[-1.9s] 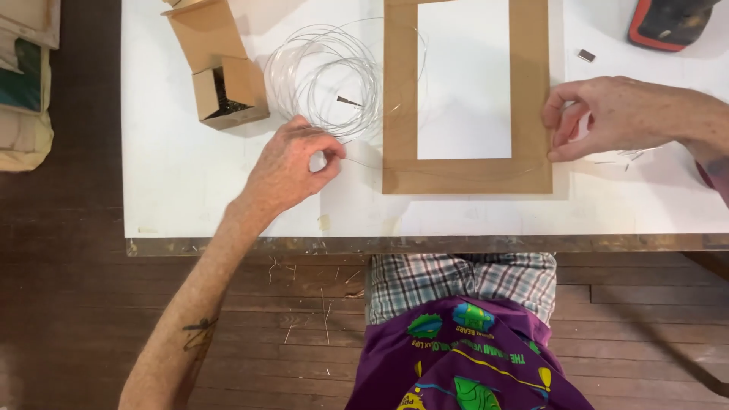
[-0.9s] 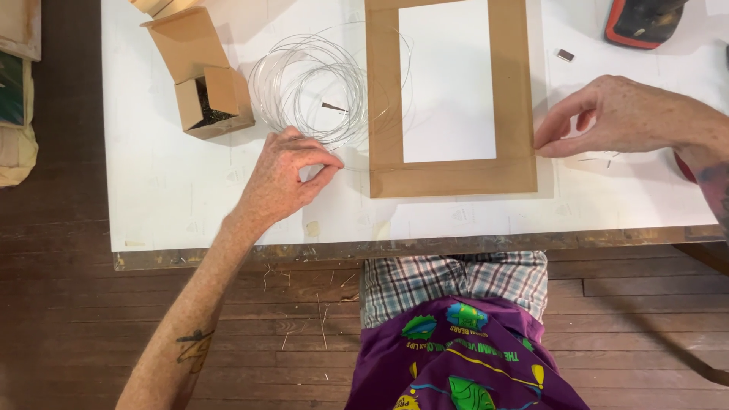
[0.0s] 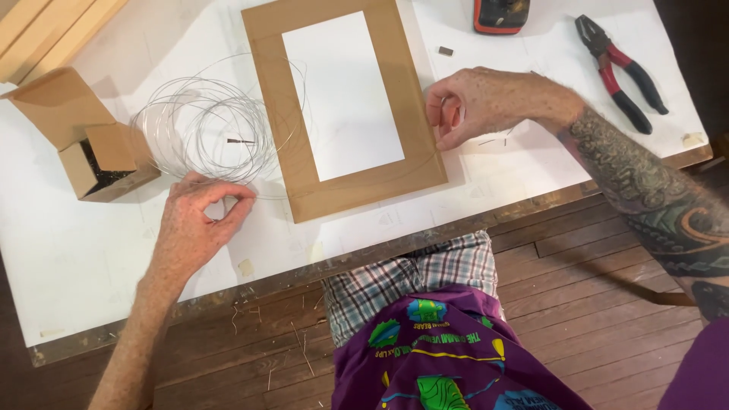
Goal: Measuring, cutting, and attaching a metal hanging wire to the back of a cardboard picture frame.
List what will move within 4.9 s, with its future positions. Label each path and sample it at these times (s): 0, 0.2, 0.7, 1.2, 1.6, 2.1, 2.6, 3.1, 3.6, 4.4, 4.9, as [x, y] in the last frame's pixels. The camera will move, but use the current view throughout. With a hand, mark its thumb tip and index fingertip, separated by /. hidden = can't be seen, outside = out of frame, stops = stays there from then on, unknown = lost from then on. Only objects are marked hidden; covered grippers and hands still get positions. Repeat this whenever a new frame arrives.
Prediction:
coil of silver wire: [208, 133] [200, 132] [202, 134] [198, 138] [191, 137] [172, 134] [159, 137] [159, 136] [161, 135] [167, 139] [152, 128]
cut length of silver wire: hidden hidden hidden hidden hidden hidden hidden hidden hidden [195, 43] [203, 89]
small red-handled needle-nose pliers: [542, 95] [542, 95] [542, 95] [534, 112] [495, 138] [222, 246] [173, 209] [200, 182] [216, 162] [201, 82] [195, 95]
left hand: [252, 202]/[252, 200] [252, 195]/[252, 194] [260, 193]/[262, 197] [260, 191]/[262, 195] [264, 187]/[266, 185] [256, 168]/[255, 166] [250, 159]/[246, 155] [247, 159]/[244, 155] [240, 154]/[235, 152] [204, 141]/[199, 140] [183, 137]/[176, 133]
right hand: [441, 150]/[441, 133] [440, 139]/[429, 121] [626, 82]/[637, 62] [547, 118]/[576, 106] [552, 105]/[539, 103] [312, 208]/[314, 204] [277, 176]/[286, 185] [271, 154]/[293, 160] [260, 141]/[286, 154] [195, 78]/[211, 61] [174, 91]/[199, 80]

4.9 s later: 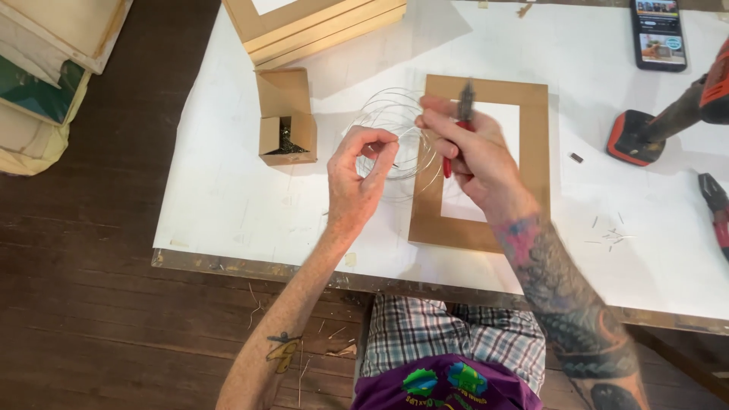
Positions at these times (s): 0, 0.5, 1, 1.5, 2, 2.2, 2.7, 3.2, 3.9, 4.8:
coil of silver wire: [390, 131] [386, 122] [376, 96] stops
cut length of silver wire: [433, 120] [442, 130] [480, 203] [531, 197] [508, 234] [505, 235] [475, 244] [474, 240] [484, 236] [485, 231]
small red-handled needle-nose pliers: [464, 123] [508, 144] [544, 215] [681, 261] [714, 270] stops
left hand: [397, 145]/[395, 140] [395, 137]/[401, 136] [517, 174]/[512, 154] [503, 208]/[505, 206] [464, 227]/[473, 234] [461, 226]/[471, 234] [403, 204]/[400, 188] [413, 202]/[411, 201] [411, 210]/[406, 208] [409, 211]/[404, 208]
right hand: [422, 115]/[425, 113] [453, 131]/[459, 123] [488, 208]/[492, 198] [662, 261]/[662, 246] [647, 246]/[659, 226] [566, 237]/[558, 220] [541, 240]/[531, 227] [537, 238]/[533, 229] [557, 238]/[563, 242] [559, 233]/[564, 214]

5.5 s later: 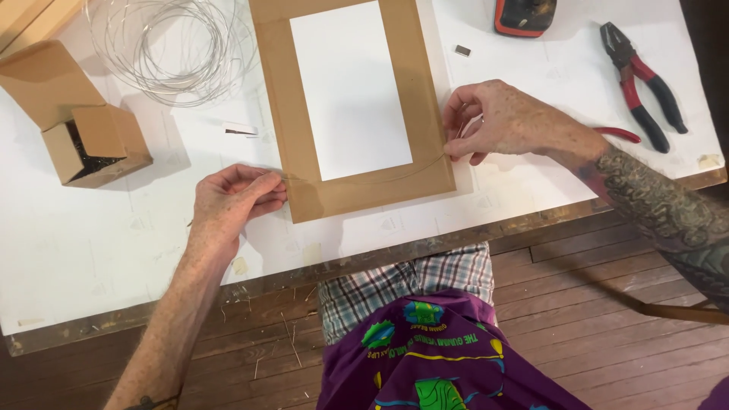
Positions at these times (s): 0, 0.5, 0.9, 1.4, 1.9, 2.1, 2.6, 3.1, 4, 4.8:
cut length of silver wire: [367, 182] [367, 181] [366, 182] [365, 180] [413, 163] [433, 139] [500, 95] [526, 112] [451, 78] [482, 91]
small red-handled needle-nose pliers: [613, 133] [613, 133] [613, 133] [613, 133] [613, 133] [613, 133] [613, 133] [613, 133] [559, 149] [453, 181]
left hand: [281, 176]/[275, 177] [281, 177]/[274, 178] [280, 178]/[274, 179] [277, 181]/[273, 179] [326, 252]/[318, 242] [434, 299]/[439, 300] [500, 217]/[491, 147] [516, 197]/[509, 168] [431, 172]/[427, 123] [432, 187]/[435, 139]
right hand: [448, 159]/[445, 134] [451, 161]/[448, 141] [449, 164]/[451, 144] [449, 161]/[450, 145] [475, 77]/[496, 77] [531, 58]/[591, 83] [488, 199]/[507, 229] [516, 206]/[511, 200] [552, 152]/[522, 143] [429, 188]/[444, 205]

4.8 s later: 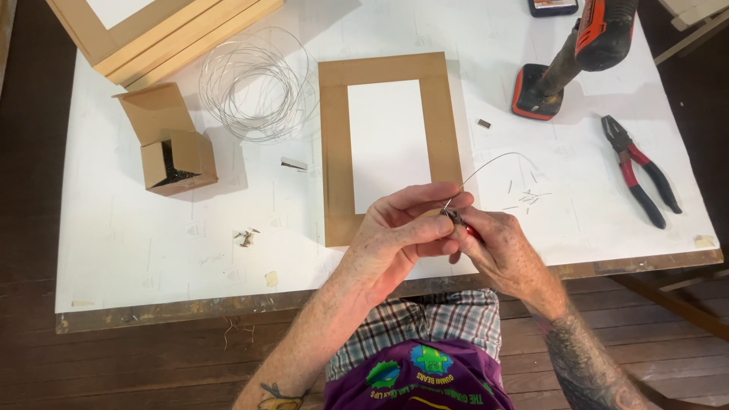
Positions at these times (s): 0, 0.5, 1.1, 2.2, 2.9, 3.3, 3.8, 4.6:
cut length of silver wire: [492, 161] [516, 153] [532, 164] [526, 237] [547, 284] [529, 268] [481, 195] [564, 273]
small red-handled needle-nose pliers: [465, 227] [464, 229] [467, 227] [456, 250] [444, 234] [427, 219] [428, 218] [448, 255]
left hand: [447, 227]/[453, 192] [446, 229]/[453, 195] [456, 228]/[440, 203] [471, 259]/[489, 251] [453, 243]/[446, 261] [434, 227]/[428, 242] [437, 229]/[417, 242] [460, 266]/[443, 286]
right hand: [444, 230]/[455, 247] [448, 241]/[459, 252] [506, 213]/[455, 201] [481, 227]/[473, 218] [476, 210]/[471, 214] [474, 204]/[459, 180] [473, 205]/[478, 198] [494, 192]/[465, 205]

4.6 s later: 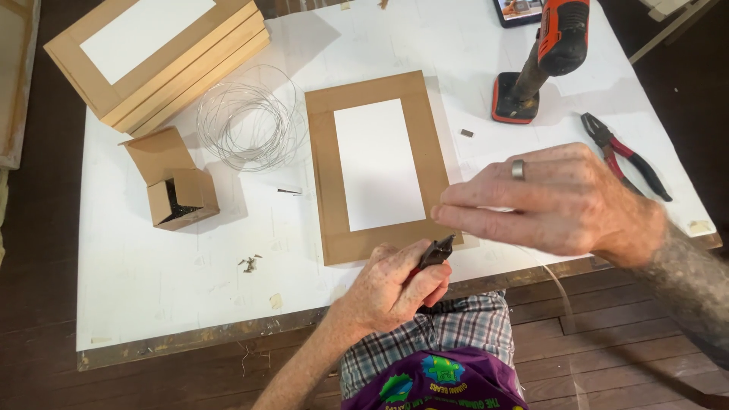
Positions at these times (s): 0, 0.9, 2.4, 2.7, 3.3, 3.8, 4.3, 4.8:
cut length of silver wire: [541, 264] [570, 311] [570, 323] [501, 269] [560, 307] [573, 323] [547, 271] [568, 309]
small red-handled needle-nose pliers: [433, 257] [423, 253] [427, 239] [425, 236] [430, 241] [432, 238] [430, 244] [434, 245]
left hand: [446, 267]/[434, 288] [436, 263]/[411, 267] [435, 243]/[429, 264] [434, 247]/[419, 246] [440, 253]/[428, 255] [437, 245]/[430, 263] [442, 256]/[421, 260] [444, 257]/[428, 273]
right hand: [468, 194]/[439, 208] [468, 247]/[458, 234] [462, 229]/[460, 204] [465, 226]/[456, 246] [469, 230]/[463, 224] [481, 226]/[479, 209] [472, 232]/[466, 256] [473, 244]/[473, 214]

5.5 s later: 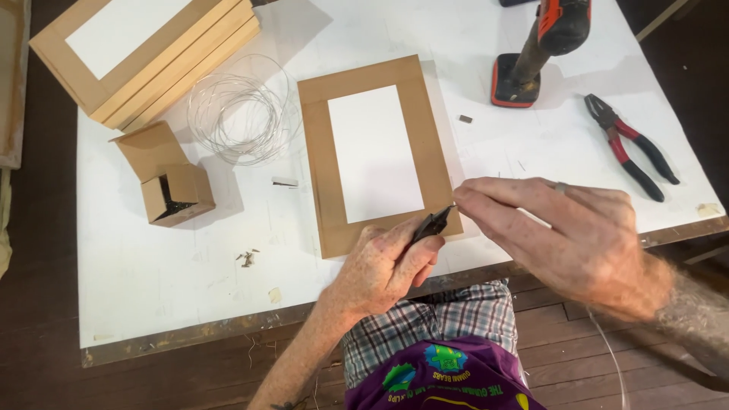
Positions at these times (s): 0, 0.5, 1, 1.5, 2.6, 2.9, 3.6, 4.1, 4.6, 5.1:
cut length of silver wire: [590, 315] [567, 269] [557, 281] [576, 299] [584, 221] [511, 174] [439, 248] [489, 129] [404, 136] [421, 147]
small red-handled needle-nose pliers: [427, 229] [433, 231] [434, 237] [425, 227] [441, 231] [460, 228] [478, 258] [485, 244] [470, 233] [466, 240]
left hand: [432, 239]/[432, 261] [445, 248]/[431, 268] [443, 249]/[430, 264] [430, 237]/[429, 263] [427, 234]/[472, 252] [398, 210]/[439, 217] [438, 246]/[448, 245] [431, 226]/[436, 212] [448, 224]/[445, 210] [445, 222]/[440, 202]
right hand: [475, 209]/[464, 196] [469, 237]/[467, 234] [465, 214]/[462, 223] [467, 207]/[462, 193] [437, 240]/[422, 235] [455, 232]/[441, 238] [465, 274]/[441, 265] [475, 257]/[457, 250] [460, 244]/[463, 228] [456, 257]/[454, 240]

